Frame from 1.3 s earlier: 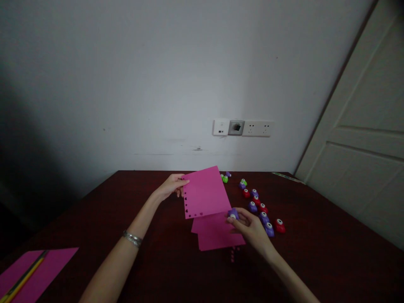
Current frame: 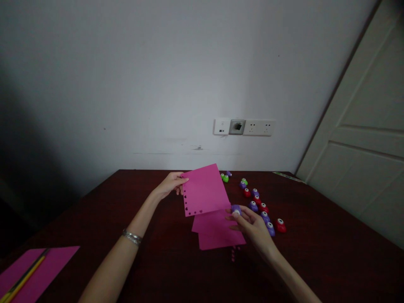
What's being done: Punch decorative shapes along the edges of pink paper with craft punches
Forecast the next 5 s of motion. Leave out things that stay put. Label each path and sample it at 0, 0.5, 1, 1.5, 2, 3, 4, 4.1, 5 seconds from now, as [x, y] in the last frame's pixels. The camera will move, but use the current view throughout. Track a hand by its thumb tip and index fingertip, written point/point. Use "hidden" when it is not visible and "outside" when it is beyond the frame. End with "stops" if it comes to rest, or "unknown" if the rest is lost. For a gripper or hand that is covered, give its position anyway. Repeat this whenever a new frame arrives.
pink paper sheet with punched edges: [205, 190] [205, 190] [205, 192] [205, 192] [205, 193] [213, 193] [222, 197] stops
purple craft punch: [235, 210] [235, 211] [236, 211] [236, 212] [236, 211] [232, 214] [227, 219] stops
left hand: [189, 180]/[190, 181] [189, 181]/[190, 181] [191, 181]/[191, 183] [190, 181]/[189, 183] [190, 181]/[190, 183] [197, 182]/[197, 184] [205, 184]/[205, 186] stops
right hand: [235, 214]/[231, 209] [235, 212]/[232, 209] [236, 209]/[232, 212] [236, 210]/[232, 212] [236, 209]/[232, 212] [232, 213]/[229, 216] [227, 219]/[223, 222] stops

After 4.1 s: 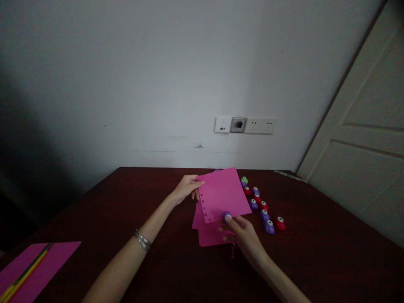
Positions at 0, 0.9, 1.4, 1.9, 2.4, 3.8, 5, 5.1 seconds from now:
right hand: [227, 217]/[223, 220] [227, 218]/[224, 220] [228, 217]/[224, 221] [230, 217]/[226, 219] [231, 217]/[227, 220] [233, 217]/[229, 222] stops

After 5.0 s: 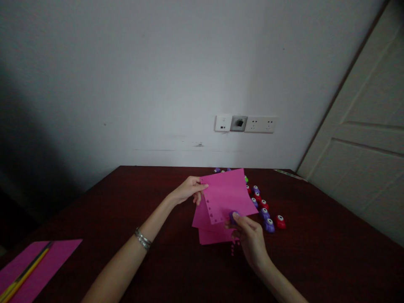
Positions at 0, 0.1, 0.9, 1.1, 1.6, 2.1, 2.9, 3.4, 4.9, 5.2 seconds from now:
pink paper sheet with punched edges: [228, 195] [228, 195] [227, 194] [224, 193] [211, 183] [213, 204] [214, 208] [214, 215] stops
purple craft punch: [234, 216] [234, 217] [233, 217] [230, 217] [231, 218] [259, 198] [280, 207] stops
left hand: [209, 187]/[207, 190] [209, 187]/[207, 190] [208, 186]/[206, 191] [206, 184]/[204, 188] [195, 177]/[195, 180] [203, 196]/[201, 198] [200, 196]/[200, 197] [201, 201]/[202, 197] [219, 171]/[217, 170] [220, 170]/[217, 170]
right hand: [233, 215]/[230, 221] [234, 216]/[231, 221] [234, 213]/[229, 221] [232, 215]/[225, 221] [232, 214]/[231, 215] [258, 199]/[256, 199] [276, 205]/[281, 209] [277, 199]/[285, 198] [234, 220]/[230, 221] [235, 219]/[231, 220]

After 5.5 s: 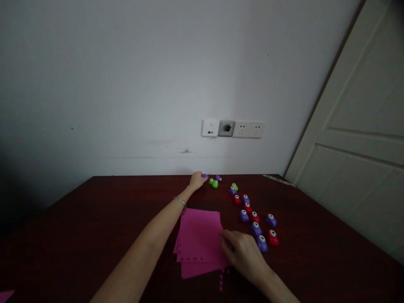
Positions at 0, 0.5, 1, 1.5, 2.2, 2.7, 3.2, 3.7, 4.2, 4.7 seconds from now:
pink paper sheet with punched edges: [201, 235] [201, 235] [201, 235] [201, 235] [201, 235] [199, 234] [190, 198] [189, 197] [189, 198] [194, 200]
purple craft punch: [205, 176] [198, 199] [203, 226] [214, 234] [212, 236] [213, 235] [211, 237] [220, 226] [219, 227] [215, 230]
left hand: [207, 178]/[204, 179] [200, 203]/[201, 197] [203, 231]/[206, 225] [213, 238]/[217, 227] [183, 211]/[183, 214] [189, 217]/[185, 221] [172, 186]/[173, 188] [170, 185]/[171, 187] [171, 186]/[171, 189] [176, 188]/[175, 191]
right hand: [225, 239]/[219, 240] [224, 231]/[218, 230] [211, 235]/[208, 225] [213, 231]/[211, 233] [212, 233]/[211, 236] [212, 232]/[211, 236] [211, 242]/[209, 235] [220, 229]/[217, 225] [219, 229]/[216, 226] [216, 231]/[214, 230]

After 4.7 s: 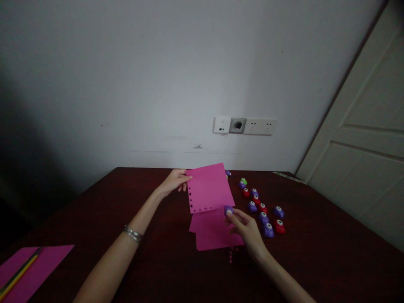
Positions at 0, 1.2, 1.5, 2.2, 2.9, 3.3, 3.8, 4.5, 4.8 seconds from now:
pink paper sheet with punched edges: [209, 188] [207, 187] [207, 187] [214, 190] [218, 190] [220, 190] [219, 191] [217, 193] [217, 199]
left hand: [192, 177]/[192, 180] [190, 176]/[189, 178] [190, 176]/[189, 178] [196, 178]/[196, 180] [201, 179]/[201, 180] [203, 180]/[203, 182] [201, 181]/[201, 182] [202, 183]/[201, 185] [201, 189]/[200, 191]
right hand: [228, 213]/[226, 213] [233, 211]/[230, 208] [233, 211]/[231, 208] [232, 212]/[231, 215] [230, 215]/[228, 219] [229, 215]/[227, 220] [229, 214]/[228, 220] [228, 214]/[227, 217] [226, 213]/[228, 221]

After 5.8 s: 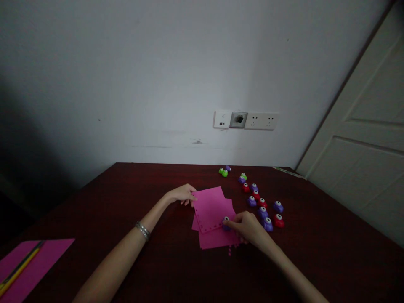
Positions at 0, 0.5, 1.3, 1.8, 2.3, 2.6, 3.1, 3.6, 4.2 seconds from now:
left hand: [198, 200]/[197, 202] [199, 199]/[196, 201] [201, 199]/[200, 192] [206, 222]/[211, 195] [201, 225]/[210, 197] [210, 214]/[214, 196] [211, 218]/[214, 203] [218, 205]/[214, 209] [228, 227]/[216, 228]
right hand: [224, 219]/[236, 232] [223, 226]/[232, 231] [233, 233]/[237, 229] [229, 234]/[226, 226] [227, 234]/[227, 230] [230, 231]/[229, 223] [230, 234]/[228, 226] [229, 219]/[235, 229] [222, 223]/[232, 231]

